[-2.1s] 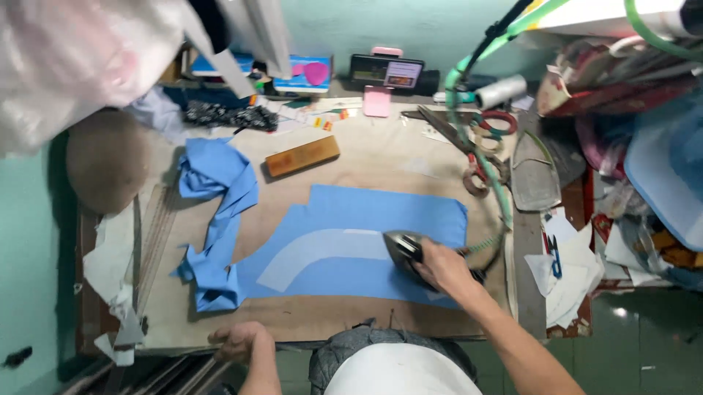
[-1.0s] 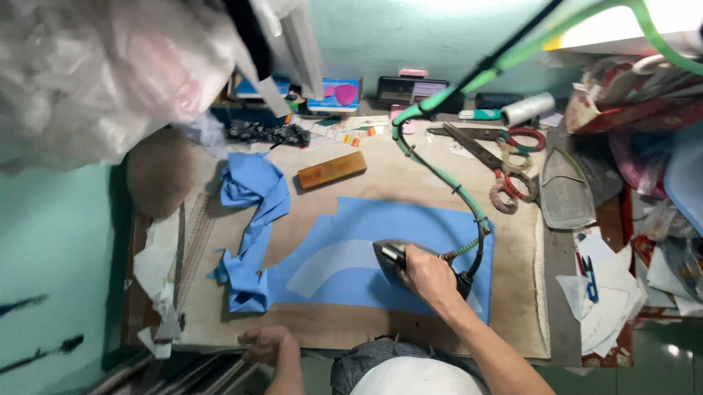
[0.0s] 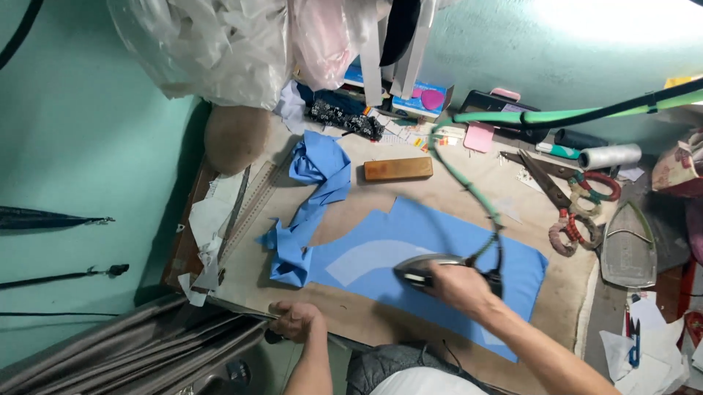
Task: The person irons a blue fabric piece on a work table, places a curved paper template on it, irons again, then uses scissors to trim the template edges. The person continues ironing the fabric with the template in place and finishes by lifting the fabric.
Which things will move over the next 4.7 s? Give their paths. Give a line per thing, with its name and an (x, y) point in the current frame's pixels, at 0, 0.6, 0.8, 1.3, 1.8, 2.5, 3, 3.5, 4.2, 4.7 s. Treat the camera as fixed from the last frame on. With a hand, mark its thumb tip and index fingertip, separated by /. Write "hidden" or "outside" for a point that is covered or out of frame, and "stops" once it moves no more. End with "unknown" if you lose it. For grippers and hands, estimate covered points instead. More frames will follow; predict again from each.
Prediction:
steam iron with black handle: (439, 276) (365, 268) (350, 269) (351, 279) (443, 267) (500, 313) (482, 298) (490, 321) (446, 265) (463, 303)
left hand: (270, 310)/(280, 322) (270, 311)/(277, 325) (270, 318)/(279, 329) (278, 311)/(277, 324) (268, 309)/(273, 323) (266, 310)/(268, 321) (266, 310)/(265, 319) (266, 309)/(266, 327) (269, 311)/(263, 329) (269, 308)/(273, 323)
right hand: (426, 289)/(437, 275) (353, 271)/(355, 268) (336, 272)/(341, 269) (343, 275)/(340, 277) (433, 270)/(440, 261) (497, 313)/(512, 315) (479, 299)/(493, 296) (488, 327)/(500, 321) (439, 268)/(450, 261) (457, 310)/(469, 303)

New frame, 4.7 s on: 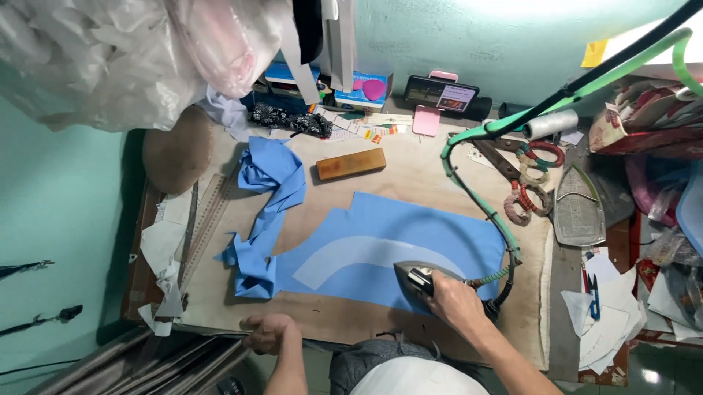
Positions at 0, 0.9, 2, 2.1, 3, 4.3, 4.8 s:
steam iron with black handle: (433, 289) (389, 272) (321, 283) (325, 286) (348, 280) (467, 300) (453, 287)
left hand: (241, 326)/(249, 339) (243, 323)/(253, 335) (245, 327)/(253, 335) (248, 326)/(255, 333) (251, 317)/(264, 328) (240, 319)/(247, 338) (241, 318)/(249, 335)
right hand: (428, 296)/(438, 288) (381, 279)/(386, 268) (316, 284)/(317, 281) (319, 289)/(319, 284) (341, 282)/(342, 271) (469, 298)/(469, 283) (451, 287)/(461, 281)

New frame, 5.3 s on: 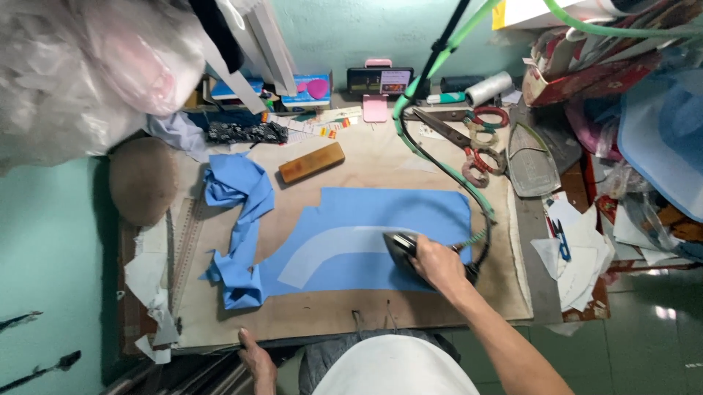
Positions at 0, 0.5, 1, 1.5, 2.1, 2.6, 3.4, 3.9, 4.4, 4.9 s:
steam iron with black handle: (417, 257) (396, 244) (357, 249) (307, 265) (270, 286) (280, 297) (376, 235) (468, 266) (455, 262) (422, 252)
left hand: (239, 331)/(251, 348) (252, 329)/(260, 360) (274, 279)/(236, 266) (259, 282)/(253, 279) (261, 288)/(255, 281) (260, 285)/(256, 282) (262, 276)/(252, 276) (266, 274)/(252, 275) (269, 276)/(256, 278) (269, 275)/(256, 280)
right hand: (414, 261)/(426, 252) (394, 242)/(404, 239) (352, 247)/(361, 237) (300, 263)/(301, 259) (275, 279)/(281, 277) (278, 295)/(291, 293) (368, 233)/(375, 230) (460, 260)/(469, 266) (449, 261)/(462, 264) (412, 250)/(423, 243)

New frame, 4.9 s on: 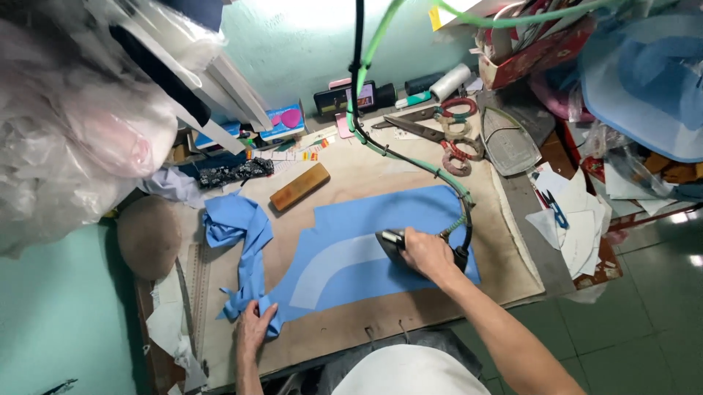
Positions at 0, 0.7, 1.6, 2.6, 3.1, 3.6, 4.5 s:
steam iron with black handle: (411, 252) (338, 276) (447, 268) (516, 140) stops
blue fabric panel with curved white strip: (360, 250) (360, 250) (360, 250) (360, 250) (365, 260) (373, 230) (222, 203)
left hand: (275, 304)/(264, 311) (273, 304)/(266, 310) (273, 302)/(265, 306) (276, 316)/(257, 329) (274, 307)/(261, 308) (219, 222)/(201, 226) (99, 264)/(80, 271)
right hand: (404, 253)/(414, 244) (329, 277)/(329, 273) (443, 260)/(456, 259) (501, 125)/(522, 141) unknown

